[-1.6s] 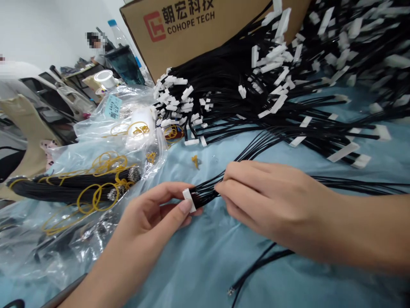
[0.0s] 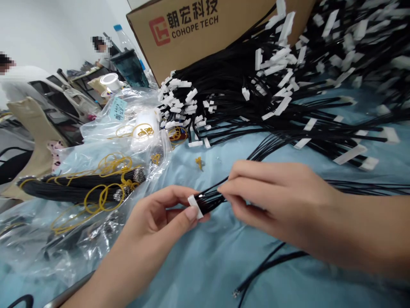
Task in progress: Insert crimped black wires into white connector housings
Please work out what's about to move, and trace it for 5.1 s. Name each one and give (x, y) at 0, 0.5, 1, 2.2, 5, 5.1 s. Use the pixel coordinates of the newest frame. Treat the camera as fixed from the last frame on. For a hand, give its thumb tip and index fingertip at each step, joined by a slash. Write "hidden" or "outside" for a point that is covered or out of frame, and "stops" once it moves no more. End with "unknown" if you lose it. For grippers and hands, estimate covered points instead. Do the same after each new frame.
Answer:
black wire harness with white connector: (206, 202) (210, 206) (212, 207) (207, 190) (209, 194) (210, 195)
single crimped black wire: (340, 184) (337, 183) (340, 182) (321, 198) hidden hidden
single crimped black wire: (264, 260) (264, 260) (264, 260) (264, 260) (264, 260) (249, 271)
left hand: (205, 206)/(204, 197) (210, 206)/(208, 194) (213, 212)/(209, 201) (198, 197)/(196, 191) (197, 202)/(194, 188) (200, 204)/(194, 187)
right hand: (234, 194)/(228, 202) (240, 206)/(249, 224) (235, 202)/(230, 211) (284, 245)/(259, 235) (252, 258)/(277, 251) (249, 261)/(254, 257)

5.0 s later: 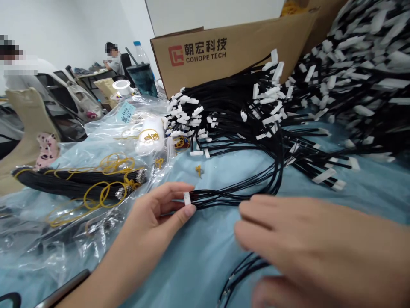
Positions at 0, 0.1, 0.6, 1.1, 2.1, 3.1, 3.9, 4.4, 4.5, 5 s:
black wire harness with white connector: (208, 198) (209, 199) (204, 199) (203, 202) (205, 206) (204, 200) (206, 205) (206, 211) stops
single crimped black wire: (242, 264) (238, 270) (240, 209) (237, 202) (238, 213) (215, 213) stops
left hand: (198, 204)/(195, 191) (200, 206)/(195, 191) (201, 200)/(198, 190) (201, 203)/(197, 195) (201, 208)/(200, 198) (199, 202)/(195, 192) (204, 209)/(203, 199) (205, 212)/(203, 201) (206, 211)/(205, 202) (208, 213)/(205, 201)
right hand: (242, 257)/(263, 249) (238, 264)/(243, 258) (223, 209)/(222, 221) (220, 200)/(226, 210) (218, 208)/(223, 219) (229, 209)/(222, 218) (225, 212)/(221, 221) (224, 208)/(220, 217) (222, 209)/(221, 219) (222, 209)/(227, 220)

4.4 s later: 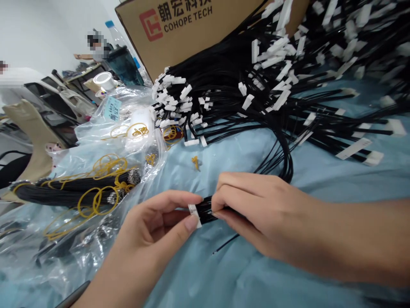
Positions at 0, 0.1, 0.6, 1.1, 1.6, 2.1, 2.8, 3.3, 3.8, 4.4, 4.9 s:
single crimped black wire: (218, 213) (217, 211) (214, 216) (229, 209) (234, 212) (235, 213) (231, 208) (219, 211) hidden hidden hidden
single crimped black wire: (232, 239) (232, 239) (232, 239) (232, 239) (232, 239) (232, 239) (232, 239) (232, 239) (217, 242) (216, 204) (214, 206)
left hand: (202, 212)/(200, 200) (203, 211)/(202, 200) (205, 214)/(202, 199) (206, 218)/(202, 201) (208, 224)/(208, 206) (204, 214)/(199, 199) (209, 192)/(203, 177) (206, 215)/(202, 201) (205, 207)/(203, 194) stops
right hand: (224, 206)/(221, 216) (222, 207)/(222, 218) (221, 207)/(228, 220) (215, 210)/(217, 216) (218, 220)/(218, 227) (227, 210)/(223, 218) (226, 204)/(224, 214) (225, 207)/(221, 215) (231, 233)/(229, 241) (227, 202)/(235, 219) (223, 206)/(224, 214)

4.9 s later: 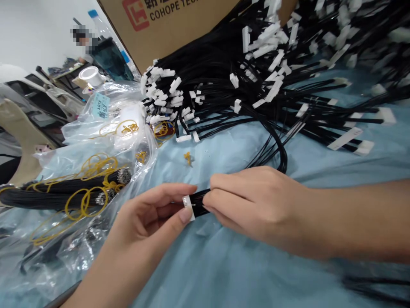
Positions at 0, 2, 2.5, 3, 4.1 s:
black wire harness with white connector: (197, 204) (215, 221) (228, 226) stops
bundle of crimped black wires: (67, 187) (67, 187) (67, 187) (87, 193) (99, 187)
right hand: (214, 203)/(216, 211) (284, 202)/(272, 197) unknown

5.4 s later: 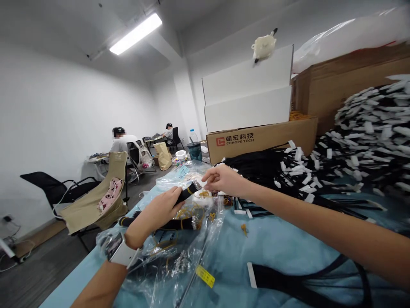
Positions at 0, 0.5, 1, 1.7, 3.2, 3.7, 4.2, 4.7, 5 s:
bundle of crimped black wires: (170, 203) (166, 192) (161, 185) (175, 193) (116, 214) (237, 230) (241, 236) (242, 257) (243, 246)
yellow rubber band: (190, 190) (175, 179) (163, 170) (191, 174) hidden hidden hidden hidden hidden
yellow rubber band: hidden hidden hidden hidden hidden hidden (260, 174) (260, 189) (262, 177)
left hand: (187, 201)/(184, 197) (180, 184)/(177, 184) (170, 180)/(171, 180) (188, 188)/(186, 186) (131, 190)/(125, 142) (324, 206)/(294, 217) (298, 207)/(277, 214) (307, 225)/(281, 228) (287, 213)/(281, 226)
right hand: (200, 185)/(201, 182) (182, 187)/(182, 186) (166, 181)/(166, 175) (187, 176)/(191, 171) (199, 155)/(193, 151) (275, 158)/(248, 159) (268, 175)/(268, 180) (266, 192)/(273, 192) (265, 178)/(272, 177)

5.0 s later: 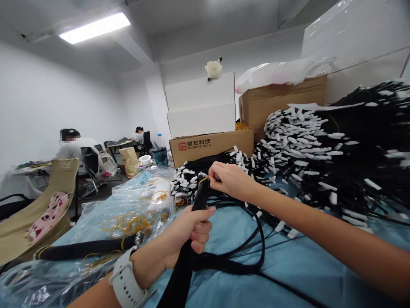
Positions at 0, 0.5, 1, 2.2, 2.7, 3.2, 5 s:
black wire harness with white connector: (225, 264) (225, 264) (225, 264) (225, 264) (225, 264) (225, 264) (233, 195)
bundle of crimped black wires: (190, 244) (184, 242) (175, 230) (181, 244) (156, 229) (118, 237) outside
yellow rubber band: (204, 179) (218, 167) (197, 168) (253, 144) hidden hidden hidden
left hand: (215, 206)/(208, 217) (221, 217)/(207, 222) (204, 198)/(203, 199) (203, 218)/(202, 218) (198, 210)/(187, 219) (137, 161)/(135, 172) (209, 173)/(209, 182)
right hand: (206, 180)/(212, 178) (237, 134)/(244, 137) (206, 174)/(203, 176) (245, 147)/(250, 148) (173, 161)/(177, 164) unknown

